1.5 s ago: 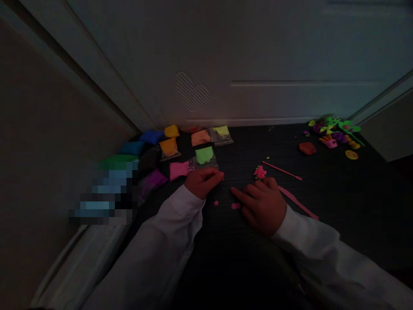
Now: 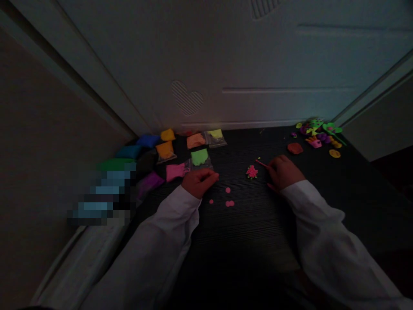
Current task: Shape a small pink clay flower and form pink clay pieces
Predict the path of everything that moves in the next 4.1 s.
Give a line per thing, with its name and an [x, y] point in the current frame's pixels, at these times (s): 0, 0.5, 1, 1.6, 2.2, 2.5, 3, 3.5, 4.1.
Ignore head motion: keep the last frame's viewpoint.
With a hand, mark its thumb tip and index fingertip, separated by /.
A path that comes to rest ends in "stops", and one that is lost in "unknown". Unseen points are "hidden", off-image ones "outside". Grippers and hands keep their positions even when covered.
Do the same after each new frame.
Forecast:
thin pink sculpting stick: [268, 167] [252, 176] [249, 173] [249, 174] [247, 174] [247, 174] [253, 170] [285, 149] [272, 167]
left hand: [218, 176]/[217, 181] [221, 182]/[219, 184] [227, 189]/[220, 188] [225, 186]/[224, 184] [224, 186]/[225, 185] [225, 188]/[229, 185] [229, 189]/[232, 187] stops
right hand: [269, 166]/[269, 167] [254, 174]/[254, 171] [248, 173]/[252, 170] [248, 174]/[251, 171] [247, 174]/[250, 170] [246, 175]/[249, 171] [253, 169]/[258, 165] [279, 152]/[277, 146] [271, 158]/[273, 150]

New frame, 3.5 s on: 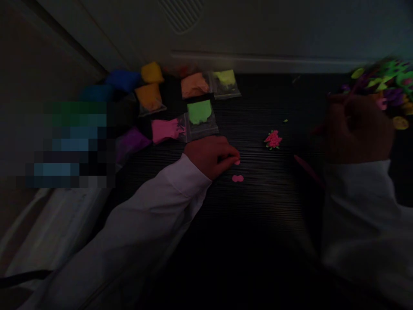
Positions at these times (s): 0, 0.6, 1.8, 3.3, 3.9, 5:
thin pink sculpting stick: [341, 105] [302, 135] [311, 142] stops
flat pink clay disc: [237, 162] [238, 162] [246, 161] [247, 162] [244, 163] [246, 158]
left hand: [238, 160]/[240, 158] [239, 160]/[240, 159] [243, 164]/[245, 156] [246, 170]/[246, 158] [244, 170]/[243, 167] [243, 162]/[242, 157]
right hand: [330, 110]/[326, 100] [308, 121]/[311, 109] [248, 169]/[245, 166] [252, 165]/[250, 164] [247, 165]/[245, 162] [248, 162]/[247, 159]

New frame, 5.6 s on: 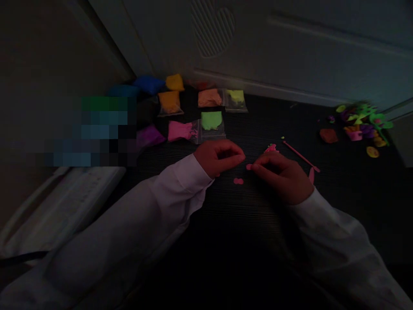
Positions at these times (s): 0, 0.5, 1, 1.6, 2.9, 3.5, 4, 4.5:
flat pink clay disc: [249, 167] [245, 180] [248, 171] [248, 171] [246, 170] [247, 169] [250, 168] [251, 171]
left hand: [244, 159]/[244, 158] [243, 157]/[244, 158] [248, 176]/[247, 174] [246, 174]/[247, 173] [245, 173]/[244, 172] [246, 172]/[246, 170] stops
right hand: [254, 169]/[253, 170] [252, 181]/[250, 180] [252, 174]/[252, 174] [254, 175]/[251, 172] [251, 173]/[250, 173] [253, 172]/[250, 170] [257, 172]/[254, 171] [256, 173]/[254, 174]

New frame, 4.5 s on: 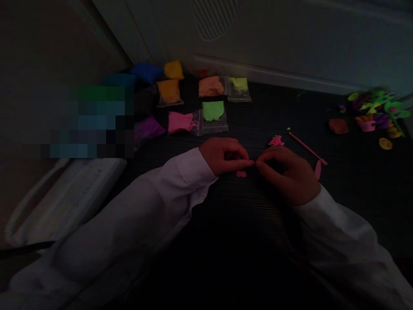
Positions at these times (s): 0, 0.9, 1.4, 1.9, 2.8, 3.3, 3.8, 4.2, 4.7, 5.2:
flat pink clay disc: [254, 163] [250, 176] stops
left hand: [252, 166]/[249, 163] [249, 156]/[247, 158] [248, 156]/[247, 158] [245, 158]/[247, 160] [243, 170]/[247, 176] [243, 171]/[249, 176] [243, 171]/[249, 176] [238, 158]/[245, 163] [236, 152]/[244, 157] [236, 151]/[244, 155]
right hand: [260, 166]/[258, 166] [256, 175]/[254, 176] [254, 175]/[253, 174] [254, 174]/[253, 174] [253, 174]/[253, 175] [252, 174]/[254, 175] [256, 173]/[257, 173] [257, 177]/[251, 175] [258, 176]/[251, 175] [258, 180]/[252, 178]

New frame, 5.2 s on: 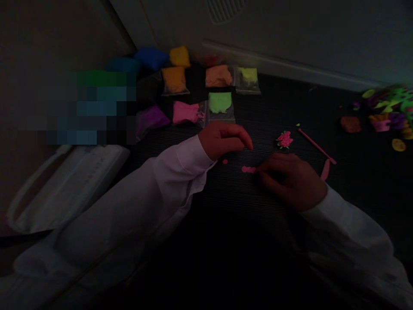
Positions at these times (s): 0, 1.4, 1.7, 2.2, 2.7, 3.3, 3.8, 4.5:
left hand: [243, 145]/[251, 150] [218, 159]/[221, 156] [220, 162]/[221, 155] [221, 162]/[221, 159] [208, 146]/[201, 141] [249, 124]/[238, 124] [250, 124]/[242, 129] [250, 119]/[242, 133]
right hand: [264, 176]/[257, 174] [304, 146]/[292, 139] [331, 129]/[320, 123] [355, 120]/[347, 117] [396, 124]/[390, 119] [401, 119]/[389, 114] [327, 108]/[320, 103] [311, 125]/[301, 121]

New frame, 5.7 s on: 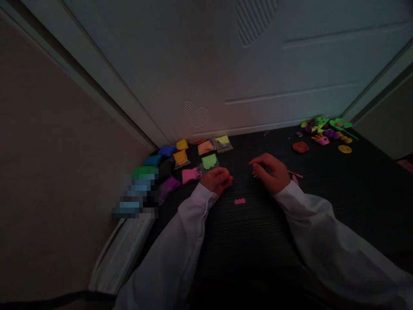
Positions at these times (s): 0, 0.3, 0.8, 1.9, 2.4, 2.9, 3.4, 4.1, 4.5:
small pink clay ball: hidden hidden hidden [248, 170] [262, 155] [270, 154] [267, 156] [271, 157] [270, 156]
left hand: [228, 174]/[227, 173] [231, 173]/[233, 170] [230, 170]/[232, 178] [226, 168]/[235, 179] [220, 162]/[233, 176] stops
right hand: [256, 166]/[250, 165] [256, 166]/[250, 165] [249, 172]/[243, 166] [251, 166]/[253, 164] [262, 154]/[258, 154] [270, 149]/[265, 162] [267, 150]/[265, 162] [268, 155]/[268, 164] [269, 154]/[268, 165]

